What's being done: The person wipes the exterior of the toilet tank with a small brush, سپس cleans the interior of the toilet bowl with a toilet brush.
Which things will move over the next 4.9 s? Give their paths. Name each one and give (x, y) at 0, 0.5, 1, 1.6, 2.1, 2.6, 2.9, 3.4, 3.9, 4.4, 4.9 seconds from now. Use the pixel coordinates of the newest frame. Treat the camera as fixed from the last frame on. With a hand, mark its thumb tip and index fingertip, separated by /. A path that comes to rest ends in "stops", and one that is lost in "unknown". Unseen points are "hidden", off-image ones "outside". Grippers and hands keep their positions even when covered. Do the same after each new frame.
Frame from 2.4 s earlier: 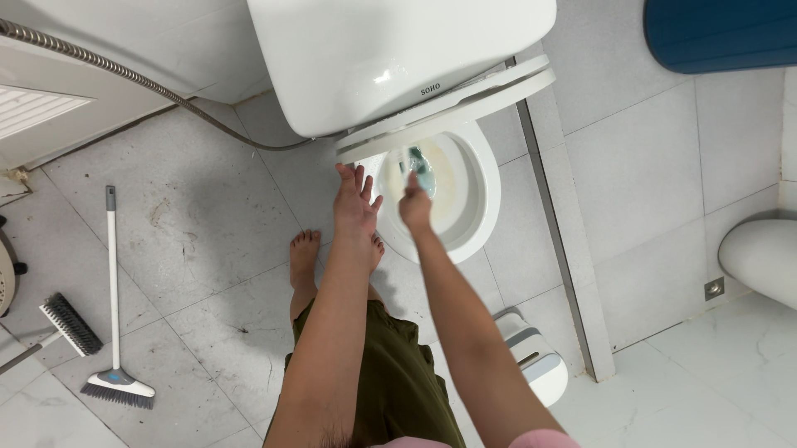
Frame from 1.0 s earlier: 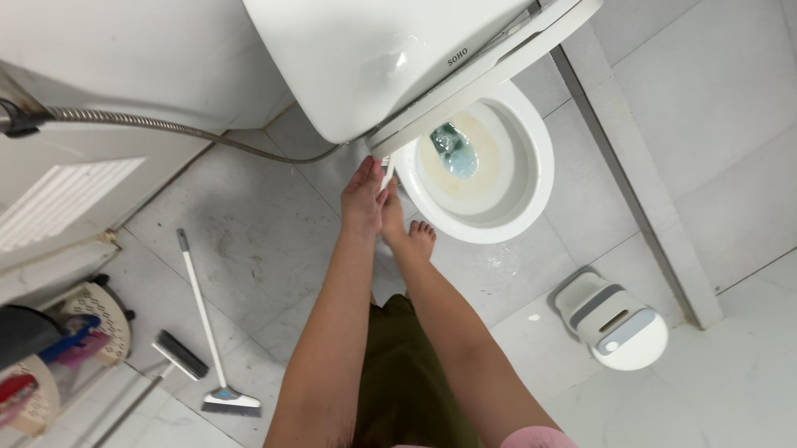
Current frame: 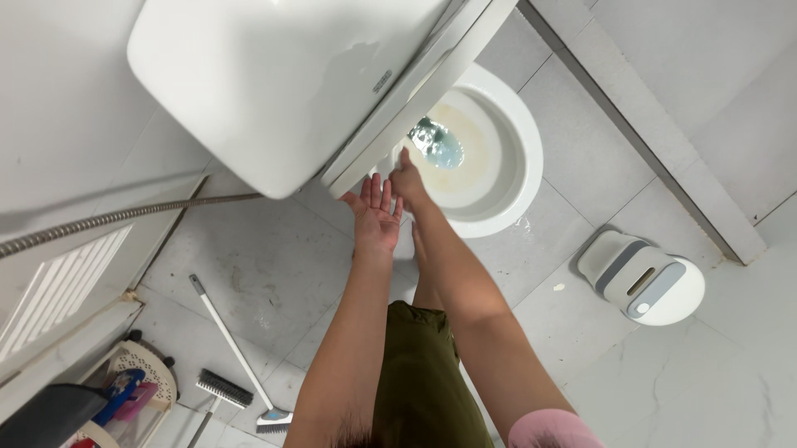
small white scrub brush: (403, 146) (438, 106) (440, 108) (454, 65) (456, 88) (468, 100) (467, 63) (499, 36) (486, 43) (487, 46) (480, 51)
left hand: (337, 192)/(369, 178) (344, 194)/(377, 178) (345, 189)/(379, 168) (342, 190)/(379, 167) (348, 191)/(381, 167) (348, 191)/(384, 165) (354, 185)/(391, 161) (366, 178)/(400, 158) (367, 180)/(400, 159) (364, 185)/(398, 163) (359, 188)/(394, 162)
right hand: (395, 174)/(405, 147) (427, 138)/(444, 108) (436, 147)/(444, 114) (429, 110)/(440, 98) (449, 113)/(463, 93) (449, 142)/(450, 130) (448, 118)/(455, 106) (496, 87)/(506, 49) (490, 91)/(505, 55) (478, 97)/(488, 72) (456, 111)/(473, 76)

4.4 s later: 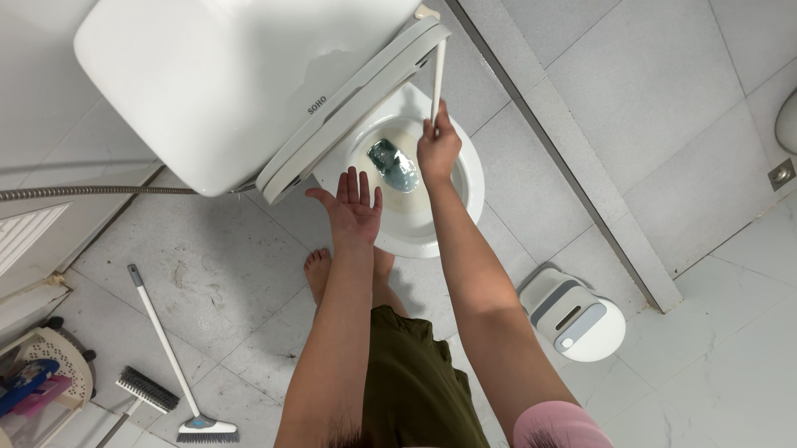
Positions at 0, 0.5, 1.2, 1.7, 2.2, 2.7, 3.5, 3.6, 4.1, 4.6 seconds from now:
small white scrub brush: (438, 77) (422, 81) (373, 107) (359, 122) (330, 150) (311, 175) (307, 177) (298, 183) (316, 164) (319, 179)
left hand: (304, 190)/(345, 174) (298, 193)/(340, 173) (289, 194)/(302, 185) (275, 205)/(291, 195) (263, 207)/(279, 197) (265, 202)/(282, 194) (257, 201)/(274, 191) (257, 203)/(272, 192) (253, 205)/(270, 196) (253, 216)/(269, 206)
right hand: (428, 123)/(438, 101) (397, 132)/(415, 102) (345, 159)/(370, 127) (327, 173)/(340, 145) (311, 179)/(315, 161) (301, 208)/(309, 182) (293, 203)/(294, 190) (290, 206)/(288, 199) (303, 195)/(305, 195) (316, 204)/(321, 202)

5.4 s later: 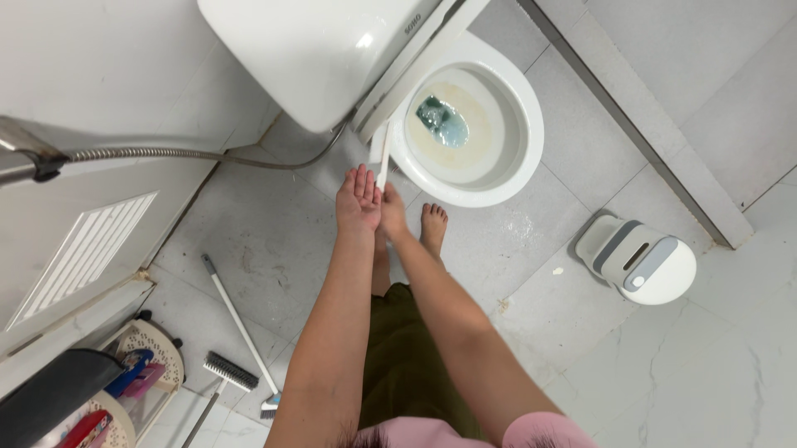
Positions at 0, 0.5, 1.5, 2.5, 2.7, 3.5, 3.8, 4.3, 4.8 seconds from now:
small white scrub brush: (385, 154) (399, 138) (475, 65) (456, 96) (479, 86) (452, 125) (436, 141) (447, 147) (438, 134)
white toilet seat ring: (426, 65) (426, 65) outside (453, 35) (446, 40) (462, 27) (463, 20) (457, 62) (414, 49)
left hand: (347, 174)/(357, 167) (348, 171)/(358, 165) (359, 149)/(376, 148) (358, 163)/(371, 159) (358, 165)/(370, 159) (376, 161)/(384, 151) (377, 155)/(386, 145) (385, 158)/(389, 149) (365, 144)/(372, 134)
right hand: (377, 187)/(380, 185) (383, 153)/(386, 156) (459, 97)/(452, 93) (454, 126)/(459, 107) (479, 122)/(483, 101) (458, 159)/(453, 130) (447, 177)/(442, 152) (442, 167)/(438, 161) (436, 167)/(430, 159)

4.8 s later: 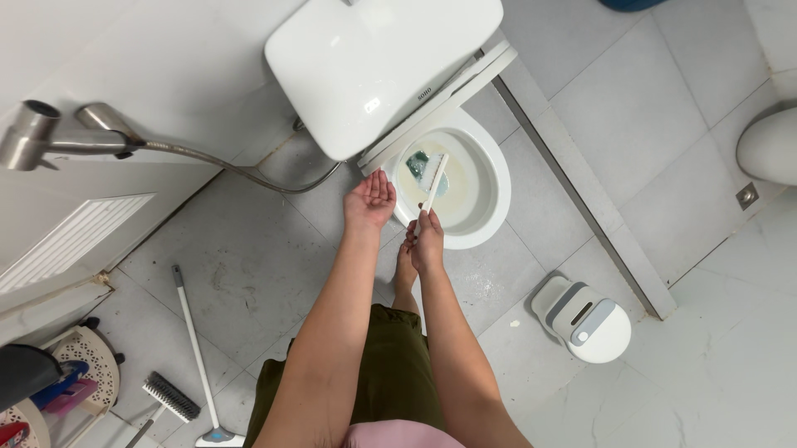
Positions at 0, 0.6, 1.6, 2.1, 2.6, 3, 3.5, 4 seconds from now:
white toilet seat ring: (440, 112) (432, 124) (432, 148) (432, 148) (447, 191) (436, 203) (416, 219) (425, 227)
left hand: (363, 182)/(371, 174) (376, 181)/(382, 174) (389, 187)/(391, 181) (405, 175)/(404, 169) (443, 167)/(440, 152) (448, 159)/(450, 152) (452, 162)/(448, 165) (478, 128)/(446, 188)
right hand: (424, 212)/(419, 204) (439, 205)/(427, 209) (407, 121)/(425, 87) (461, 148)/(457, 128) (477, 157)/(467, 147) (494, 151)/(485, 145) (495, 139)/(487, 136) (498, 108)/(489, 98)

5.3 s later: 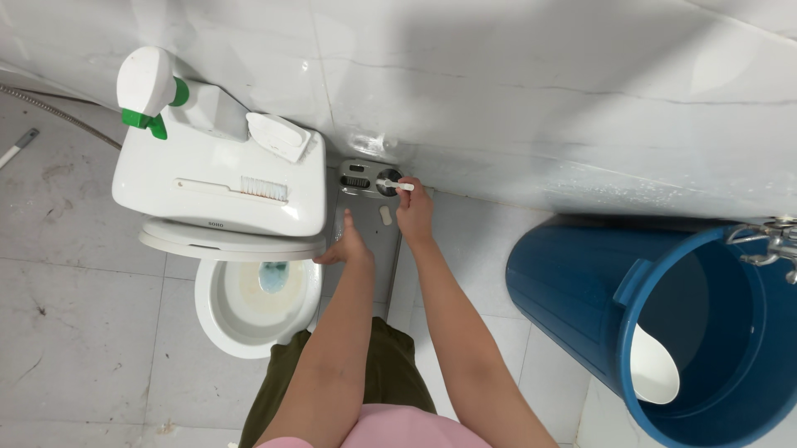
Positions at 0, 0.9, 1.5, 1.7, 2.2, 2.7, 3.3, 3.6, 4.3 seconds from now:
long white toilet brush with dark bristles: (396, 184) (402, 179) (397, 169) (394, 163) (398, 160) (397, 163) (396, 162) (403, 163) (402, 155)
left hand: (348, 211)/(316, 262) (354, 212)/(319, 252) (358, 222)/(327, 262) (368, 208)/(343, 229) (401, 177)/(364, 164) (400, 180)/(363, 167) (401, 181)/(366, 165) (403, 181)/(368, 166) (409, 180)/(377, 142)
right hand: (401, 188)/(403, 181) (411, 184)/(416, 179) (407, 173)/(407, 166) (400, 168)/(398, 160) (401, 163)/(401, 156) (403, 168)/(401, 161) (403, 169)/(402, 161) (411, 168)/(411, 161) (408, 159)/(406, 153)

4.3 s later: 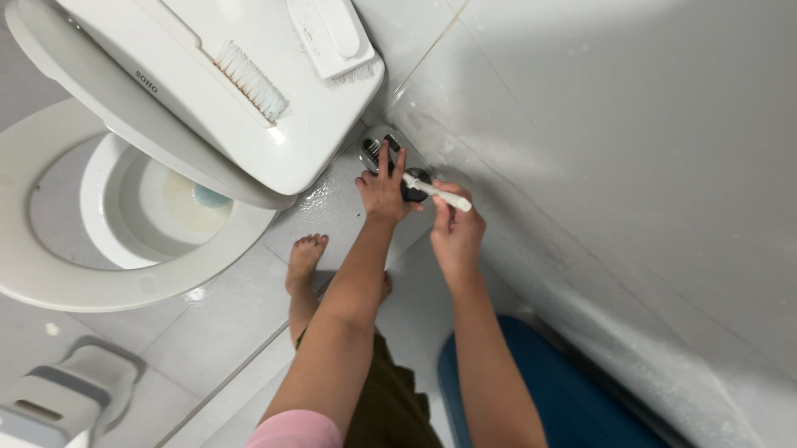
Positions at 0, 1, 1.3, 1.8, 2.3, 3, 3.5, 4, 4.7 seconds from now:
long white toilet brush with dark bristles: (432, 190) (394, 179) (365, 205) (269, 304) (292, 264) (68, 140) (88, 114) (90, 85) (99, 108)
white toilet seat ring: (121, 204) (121, 204) (121, 204) (121, 204) (216, 232) (206, 158) stops
left hand: (418, 214)/(401, 148) (390, 205)/(361, 142) (382, 210)/(341, 174) (267, 275)/(273, 273) (205, 267)/(208, 256) (162, 167)/(222, 185) (92, 134)/(100, 154) (149, 123)/(148, 115) (153, 64)/(137, 57)
right hand: (438, 198)/(438, 189) (398, 174)/(395, 166) (376, 211)/(377, 199) (276, 296)/(277, 290) (340, 301)/(346, 293) (143, 200)/(139, 191) (166, 180)/(155, 173) (159, 150)/(158, 142) (129, 136)/(128, 135)

